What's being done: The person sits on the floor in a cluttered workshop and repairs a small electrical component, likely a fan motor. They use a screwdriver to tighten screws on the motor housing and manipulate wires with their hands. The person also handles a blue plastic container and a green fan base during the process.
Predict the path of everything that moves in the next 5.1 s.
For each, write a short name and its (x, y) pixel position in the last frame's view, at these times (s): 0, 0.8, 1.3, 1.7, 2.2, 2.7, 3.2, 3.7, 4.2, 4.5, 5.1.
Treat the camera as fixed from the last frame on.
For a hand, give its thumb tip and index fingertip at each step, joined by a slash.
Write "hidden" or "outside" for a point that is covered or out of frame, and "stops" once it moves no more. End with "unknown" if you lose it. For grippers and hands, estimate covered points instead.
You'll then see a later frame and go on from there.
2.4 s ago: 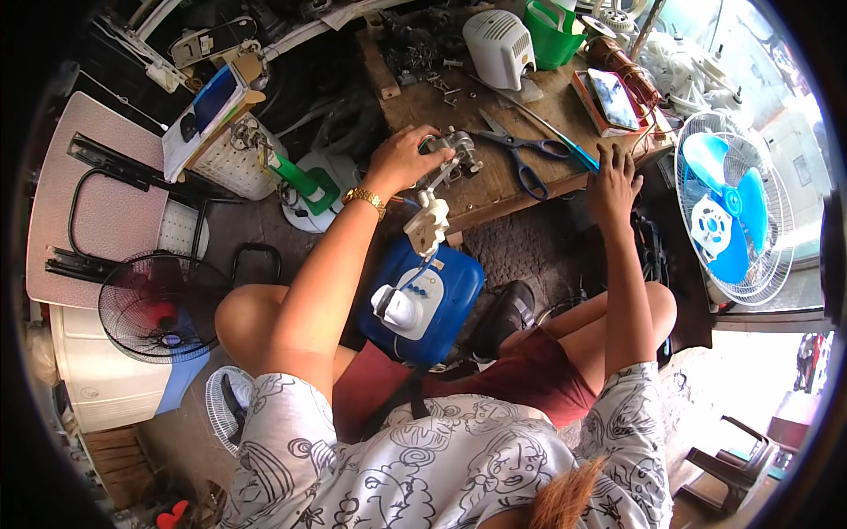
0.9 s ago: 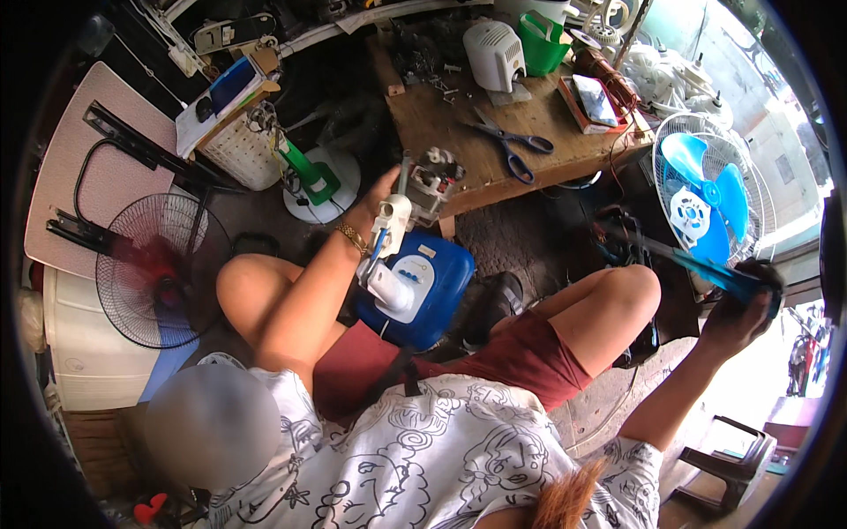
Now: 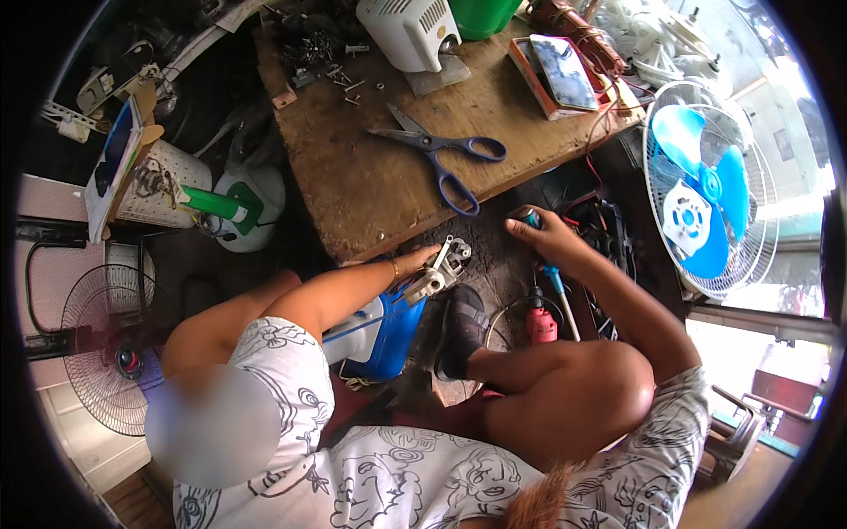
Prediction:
long blue-handled screwdriver: (527, 220) (653, 247) (473, 363) (451, 368) (464, 354) (416, 305) (381, 300) (378, 303) (403, 292) (418, 288) (435, 264)
blue fan base with white column: (377, 331) (371, 319) (365, 320) (368, 318) (362, 324) (323, 332) (334, 342) (357, 328) (348, 320) stops
white plastic fan neck bracket: (426, 284) (433, 270) (415, 276) (415, 276) (415, 276) (415, 276) (415, 276) (415, 276) (415, 276) (421, 269) (424, 264)
left hand: (442, 247)/(451, 263) (447, 259)/(434, 242) (328, 388)/(321, 331) (348, 360)/(341, 325) (345, 352)/(337, 316) (325, 344)/(319, 308) (327, 366)/(321, 318) (358, 351)/(334, 352) (423, 360)/(409, 341) (437, 285)/(397, 259) (430, 264)/(422, 255)
right hand: (506, 224)/(512, 222) (679, 277)/(634, 203) (605, 404)/(542, 326) (522, 389)/(499, 320) (520, 367)/(491, 300) (369, 317)/(395, 273) (324, 250)/(352, 204) (343, 250)/(353, 209) (385, 204)/(384, 211) (415, 204)/(406, 198) (454, 164)/(450, 196)

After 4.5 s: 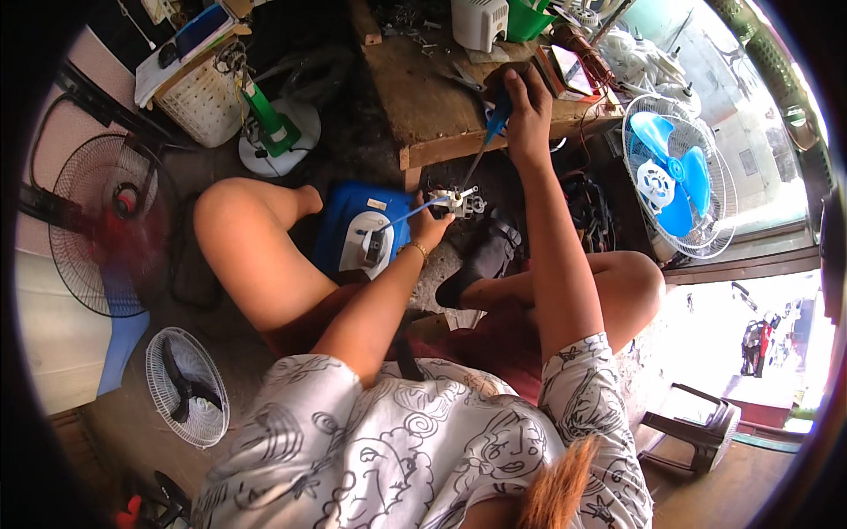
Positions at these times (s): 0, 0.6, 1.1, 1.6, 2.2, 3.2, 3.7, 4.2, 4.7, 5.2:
long blue-handled screwdriver: (491, 132) (505, 118) (510, 97) (500, 109) (507, 120) (493, 135) (500, 130) (505, 125) (505, 140) (511, 150)
left hand: (453, 219)/(420, 195) (449, 202)/(443, 193) (450, 205)/(444, 196) (449, 207)/(436, 192) (485, 198)/(465, 167) (482, 177)/(481, 172) (486, 177)/(480, 164) (446, 215)/(447, 198) (453, 218)/(457, 204) (462, 218)/(460, 214)
right hand: (509, 71)/(498, 74) (528, 62)/(519, 82) (498, 82)/(506, 105) (556, 92)/(517, 99) (530, 108)/(500, 108) (517, 118)/(522, 105) (536, 107)/(522, 107) (550, 106)/(533, 106) (563, 124)/(521, 121) (571, 134)/(530, 125)

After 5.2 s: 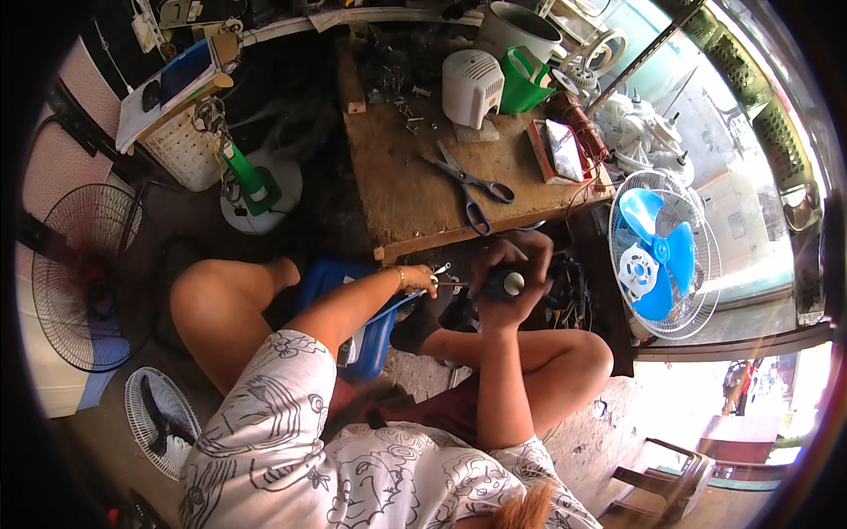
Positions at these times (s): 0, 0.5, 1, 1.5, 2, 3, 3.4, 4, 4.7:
long blue-handled screwdriver: (483, 284) (486, 278) (486, 260) (484, 258) (501, 263) (520, 199) (502, 172) stops
white plastic fan neck bracket: (430, 280) (430, 276) (425, 280) (422, 281) (423, 288) (380, 254) (390, 271) (365, 290) (360, 296)
left hand: (436, 297)/(434, 292) (433, 289)/(437, 276) (434, 289)/(435, 278) (432, 290)/(432, 277) (434, 297)/(436, 285) (375, 246)/(405, 235) (379, 263)/(417, 251) (357, 280)/(384, 280) (356, 291)/(379, 282)
right hand: (549, 274)/(508, 252) (534, 282)/(523, 244) (518, 261)/(509, 230) (548, 236)/(497, 220) (579, 263)/(543, 205) (586, 236)/(567, 233) (552, 206)/(544, 210) (458, 284)/(454, 281) (404, 269)/(399, 278)

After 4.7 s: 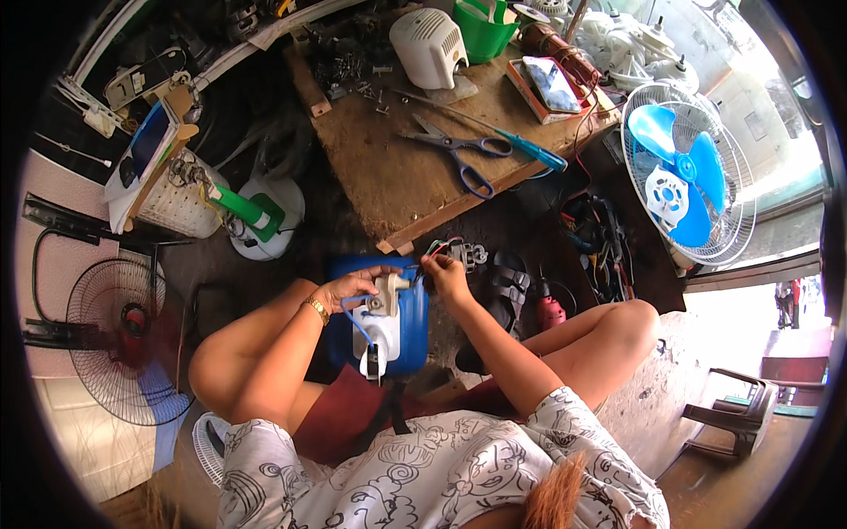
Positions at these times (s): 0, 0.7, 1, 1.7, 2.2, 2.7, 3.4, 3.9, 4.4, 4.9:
blue fan base with white column: (379, 317) (379, 317) (379, 317) (379, 317) (379, 317) (379, 317) (379, 317) (379, 317) (379, 317) (359, 334)
white plastic fan neck bracket: (384, 294) (375, 306) (369, 309) (361, 311) (358, 311) (356, 314) (352, 315) (342, 299) (315, 304) (261, 308)
dark blue-handled scissors: (457, 148) (456, 149) (461, 153) (500, 220) (462, 313) (436, 307) (450, 317) (466, 161) (445, 155) (445, 155)
left hand: (378, 291)/(400, 274) (407, 291)/(406, 293) (405, 286)/(404, 288) (397, 289)/(396, 296) (393, 287)/(393, 296) (389, 290)/(392, 299) (384, 293)/(385, 301) (352, 256)/(361, 263) (312, 251)/(321, 255) (240, 251)/(251, 255)
right hand: (422, 254)/(420, 264) (493, 169)/(493, 140) (493, 171)/(481, 142) (513, 249)/(503, 217) (472, 349)/(465, 319) (432, 327)/(440, 315) (448, 336)/(451, 314) (488, 184)/(485, 156) (414, 375)/(388, 318) (354, 348)/(344, 318)

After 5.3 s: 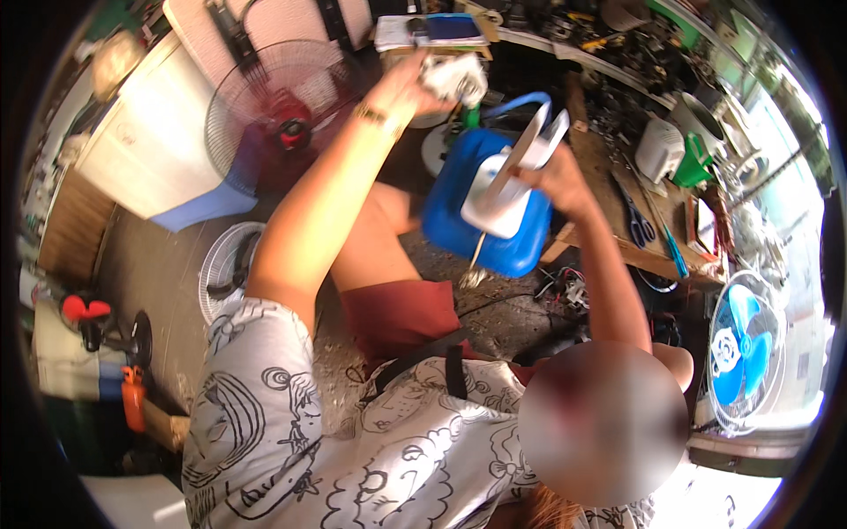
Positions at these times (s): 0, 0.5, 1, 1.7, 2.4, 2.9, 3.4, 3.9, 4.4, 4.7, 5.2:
blue fan base with white column: (490, 201) (445, 75) (377, 226) stops
white plastic fan neck bracket: (454, 79) (364, 180) (315, 247) (336, 262) (338, 217) stops
green and white fan stand: (453, 136) (453, 136) (453, 136) (453, 136) (453, 136) (453, 136) (466, 148) (477, 209) (484, 216) stops
left hand: (431, 43)/(452, 52) outside (296, 261)/(310, 251) (334, 266)/(346, 269) (327, 202)/(317, 219) (435, 148)/(425, 153) (452, 128)/(448, 117) (476, 208)/(469, 192) (489, 226)/(490, 229) (481, 226)/(500, 233) (474, 227)/(501, 235)
right hand: (517, 176)/(519, 155) (422, 7)/outside (349, 238)/(361, 194) (389, 231)/(379, 196) (647, 179)/(645, 162) (498, 95)/(528, 88) (472, 92)/(486, 71) (501, 133)/(513, 116) (521, 166)/(543, 142) (640, 222)/(647, 209) (631, 243)/(626, 227)

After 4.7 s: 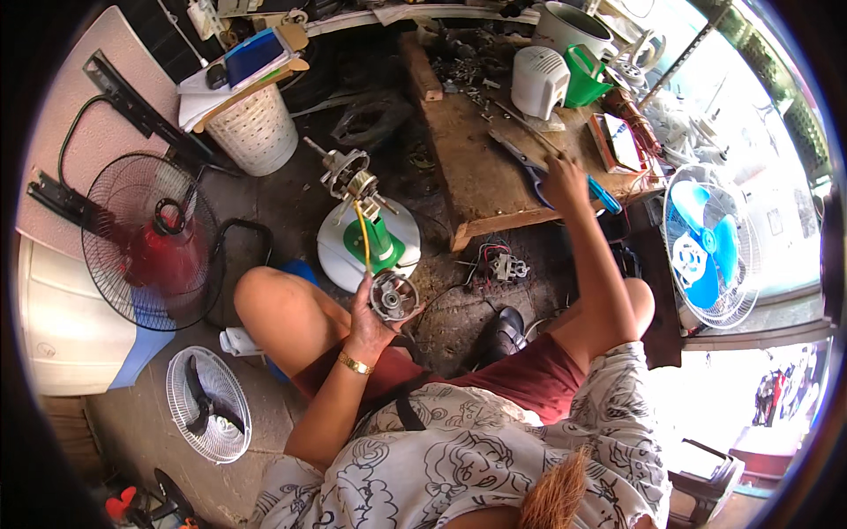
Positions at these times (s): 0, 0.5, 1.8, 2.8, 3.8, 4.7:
dark blue-handled scissors: (527, 164) (533, 184) (415, 285) (565, 222) (520, 168) (510, 176)
round metal motor end cover: (393, 296) (391, 302) (374, 322) (493, 81) (479, 74) (479, 74)
left hand: (367, 274)/(390, 271) (359, 280)/(391, 274) (347, 288)/(387, 294) (464, 44)/(489, 59) (270, 192)/(273, 177) (345, 216)/(344, 200)
right hand: (543, 175)/(547, 156) (542, 209)/(529, 189) (434, 301)/(419, 280) (555, 248)/(555, 227) (540, 184)/(537, 167) (331, 184)/(337, 146)

